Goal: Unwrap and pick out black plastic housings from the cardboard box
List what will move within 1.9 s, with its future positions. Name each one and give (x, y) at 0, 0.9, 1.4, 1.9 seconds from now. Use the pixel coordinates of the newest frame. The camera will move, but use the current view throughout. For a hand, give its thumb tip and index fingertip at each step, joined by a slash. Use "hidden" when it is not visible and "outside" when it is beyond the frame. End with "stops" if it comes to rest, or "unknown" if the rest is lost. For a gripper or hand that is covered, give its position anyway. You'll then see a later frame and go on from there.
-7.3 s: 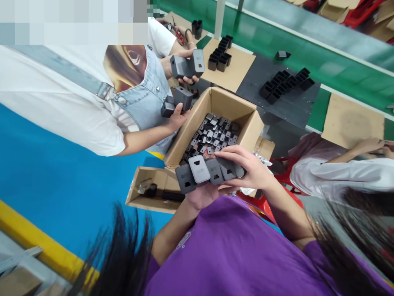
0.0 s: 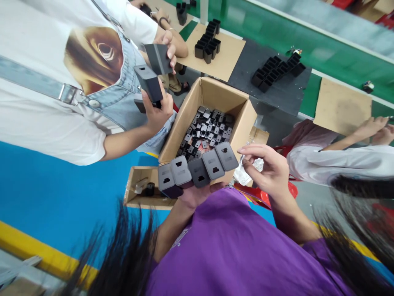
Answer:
right hand: (247, 163)/(239, 156) (247, 163)/(239, 156) (235, 179)/(235, 139) (231, 182)/(229, 142)

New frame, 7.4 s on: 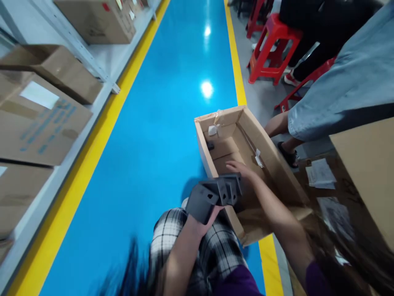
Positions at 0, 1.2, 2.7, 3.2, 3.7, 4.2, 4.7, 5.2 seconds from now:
bunch of black plastic housings: (214, 196) (237, 185) hidden hidden hidden hidden hidden hidden
left hand: (210, 186)/(215, 187) (243, 195)/(242, 187) unknown
right hand: (225, 164)/(224, 165) (242, 202)/(248, 189) unknown

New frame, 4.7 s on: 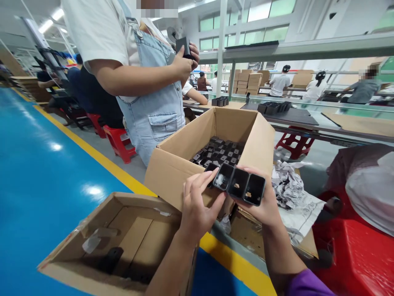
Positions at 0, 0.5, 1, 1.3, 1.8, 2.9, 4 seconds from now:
bunch of black plastic housings: (234, 182) (231, 181) (241, 184) (245, 183) (247, 184) (248, 186) (237, 180)
left hand: (221, 192)/(212, 173) (222, 193)/(205, 176) (231, 197)/(207, 184) (231, 195)/(209, 187) (232, 196)/(213, 191) (237, 199)/(214, 180) (226, 191)/(218, 172)
right hand: (234, 197)/(245, 172) (229, 196)/(242, 173) (240, 205)/(254, 175) (249, 207)/(259, 172) (255, 211)/(262, 173) (253, 211)/(264, 175) (237, 196)/(249, 170)

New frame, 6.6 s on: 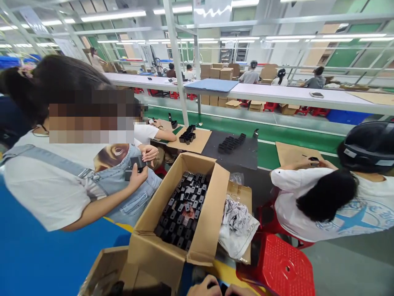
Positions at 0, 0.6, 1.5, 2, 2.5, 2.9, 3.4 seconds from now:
bunch of black plastic housings: hidden (202, 155) (197, 138) stops
black plastic housing: hidden hidden hidden hidden hidden (195, 166) (184, 175)

